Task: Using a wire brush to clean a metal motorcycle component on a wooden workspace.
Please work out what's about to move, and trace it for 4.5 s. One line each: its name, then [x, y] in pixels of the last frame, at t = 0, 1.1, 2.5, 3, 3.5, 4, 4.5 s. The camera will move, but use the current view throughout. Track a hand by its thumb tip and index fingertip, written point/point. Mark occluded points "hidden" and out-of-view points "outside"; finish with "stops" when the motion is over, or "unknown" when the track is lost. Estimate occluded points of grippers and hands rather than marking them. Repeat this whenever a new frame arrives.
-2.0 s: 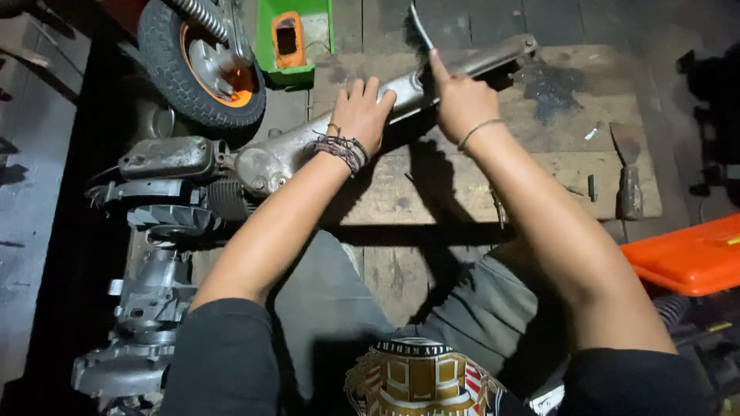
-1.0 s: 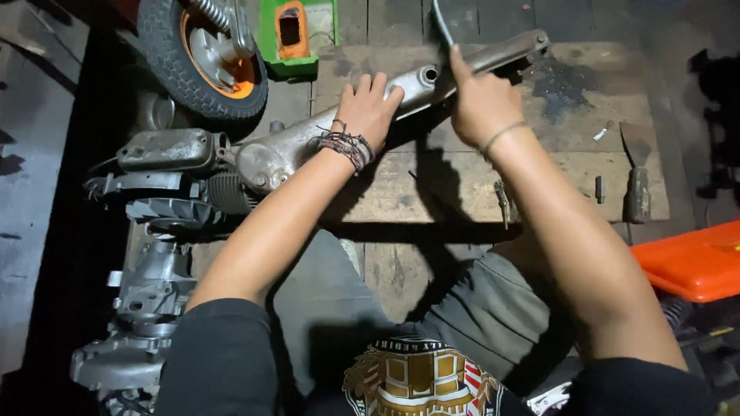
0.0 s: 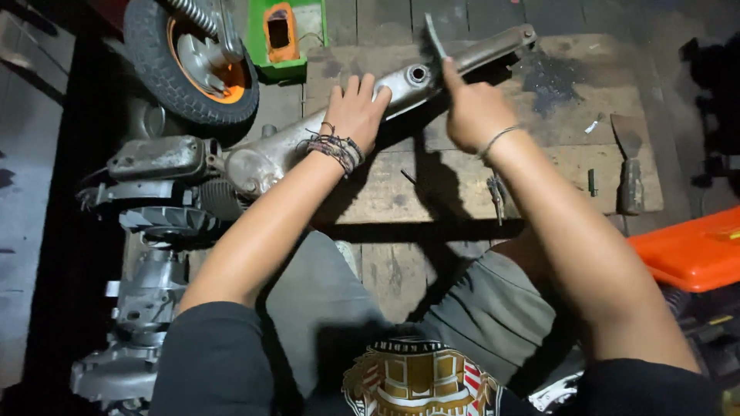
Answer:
wire brush with red handle: [443, 54] [412, 45] [431, 44] [434, 45] [452, 47] [479, 55] [450, 57]
right hand: [467, 114]/[445, 58] [427, 100]/[415, 50] [436, 107]/[433, 51] [445, 113]/[437, 59] [456, 76]/[468, 78] [485, 75]/[495, 88] [453, 81]/[467, 88]

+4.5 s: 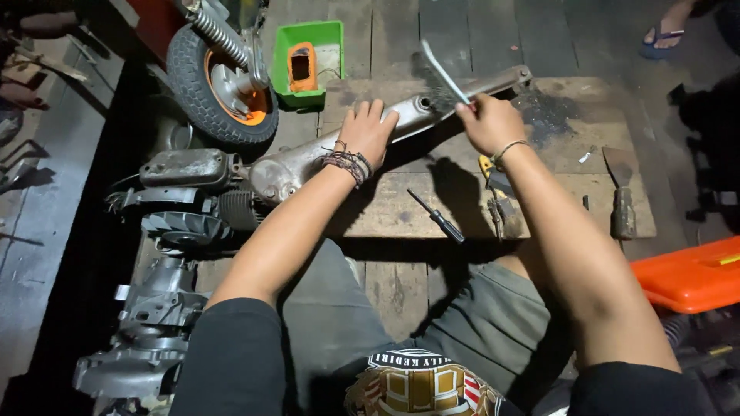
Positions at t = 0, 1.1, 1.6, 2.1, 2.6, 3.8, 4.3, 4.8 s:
wire brush with red handle: [453, 88] [428, 93] [373, 113] [402, 105] [421, 86] [405, 92] [395, 82] [389, 98]
long silver metal motorcycle fork arm: [395, 122] [382, 126] stops
left hand: [379, 147]/[390, 122] [342, 155]/[332, 129] [340, 154]/[333, 130] [341, 153]/[332, 128] [345, 156]/[347, 128] [338, 153]/[362, 124] [340, 145]/[361, 124] [349, 153]/[363, 128]
right hand: [456, 108]/[468, 115] [450, 127]/[441, 97] [418, 161]/[382, 118] [437, 154]/[411, 113] [444, 126]/[431, 88] [415, 121]/[419, 82] [396, 134]/[401, 92] [392, 154]/[393, 110]

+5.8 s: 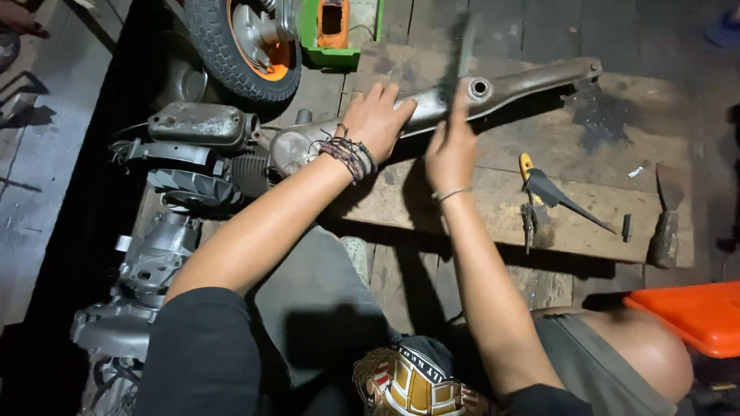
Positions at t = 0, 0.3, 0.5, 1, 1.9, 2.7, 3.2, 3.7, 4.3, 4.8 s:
wire brush with red handle: [460, 72] [441, 75] [476, 66] [469, 75] [471, 72] [464, 79] [445, 85] [451, 83] [453, 85] [480, 77]
right hand: [442, 126]/[461, 86] [433, 134]/[443, 94] [459, 118]/[484, 83] [455, 132]/[476, 92] [450, 130]/[469, 91] [452, 129]/[475, 96] [442, 144]/[451, 101] [442, 139]/[457, 103] [440, 139]/[459, 106] [461, 126]/[487, 92]

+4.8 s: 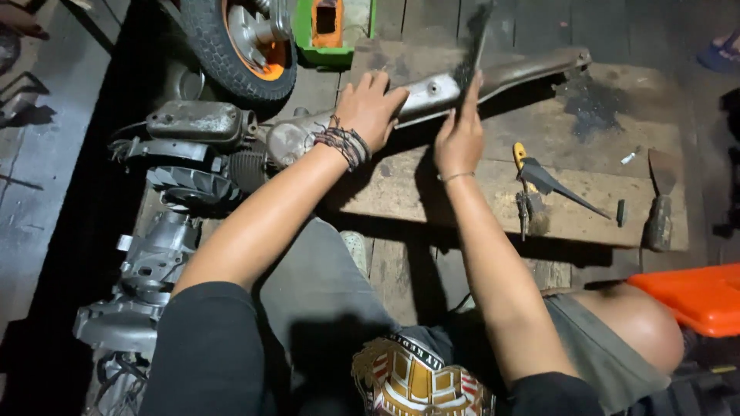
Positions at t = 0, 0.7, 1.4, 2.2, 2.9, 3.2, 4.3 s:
wire brush with red handle: [473, 64] [454, 72] [530, 93] [534, 88] [443, 85] [449, 66] [443, 60]
right hand: [456, 113]/[480, 77] [441, 118]/[465, 81] [550, 100]/[530, 92] [535, 104]/[528, 98] [445, 115]/[457, 80] [447, 102]/[459, 62] [442, 110]/[451, 66]

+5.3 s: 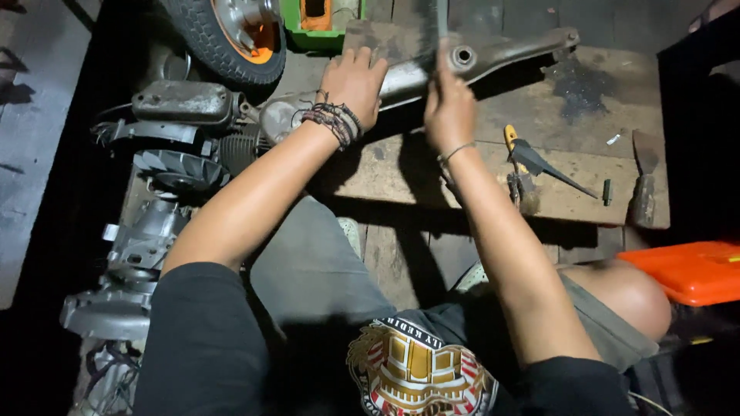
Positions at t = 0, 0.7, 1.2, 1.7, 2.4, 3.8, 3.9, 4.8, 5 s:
wire brush with red handle: [438, 37] [458, 44] [440, 42] [435, 45] [441, 40] [441, 43] [407, 53] [333, 79] [337, 76]
left hand: [373, 98]/[380, 66] [372, 98]/[379, 69] [375, 101]/[380, 67] [373, 101]/[382, 67] [375, 100]/[380, 67] [307, 106]/[292, 75] [303, 110]/[285, 83] [278, 116]/[261, 98] [279, 118]/[261, 99]
right hand: [432, 84]/[446, 42] [447, 80]/[457, 37] [439, 82]/[447, 38] [439, 86]/[444, 43] [446, 83]/[451, 38] [432, 88]/[444, 45] [414, 98]/[416, 55] [356, 130]/[343, 84] [362, 138]/[347, 88]

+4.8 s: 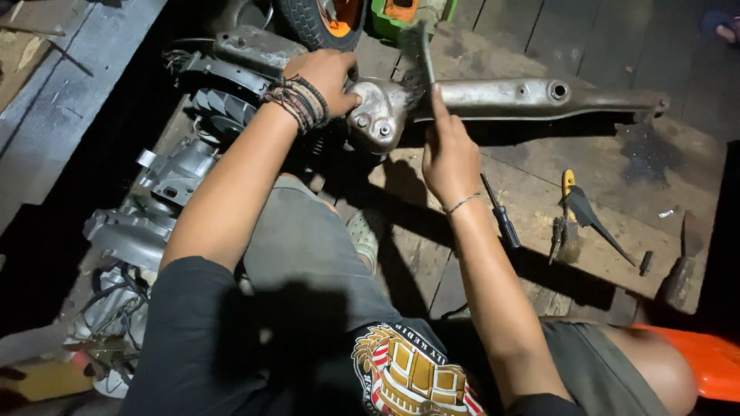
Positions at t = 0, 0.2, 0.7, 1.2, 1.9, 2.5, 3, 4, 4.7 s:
wire brush with red handle: [428, 79] [437, 78] [416, 103] [407, 103] [396, 89] [587, 107] [499, 93] [583, 102] [572, 122]
left hand: [357, 97]/[346, 75] [358, 99]/[346, 76] [350, 101]/[337, 64] [337, 104]/[305, 73] [339, 99]/[320, 72] [369, 97]/[363, 59] [414, 111]/[405, 82] [463, 112]/[470, 77] [461, 106]/[471, 77]
right hand: [431, 133]/[438, 86] [436, 143]/[445, 92] [438, 163]/[428, 113] [470, 144]/[424, 108] [455, 147]/[415, 98] [568, 141]/[593, 102] [500, 138]/[510, 97] [564, 144]/[590, 105] [565, 163]/[585, 123]

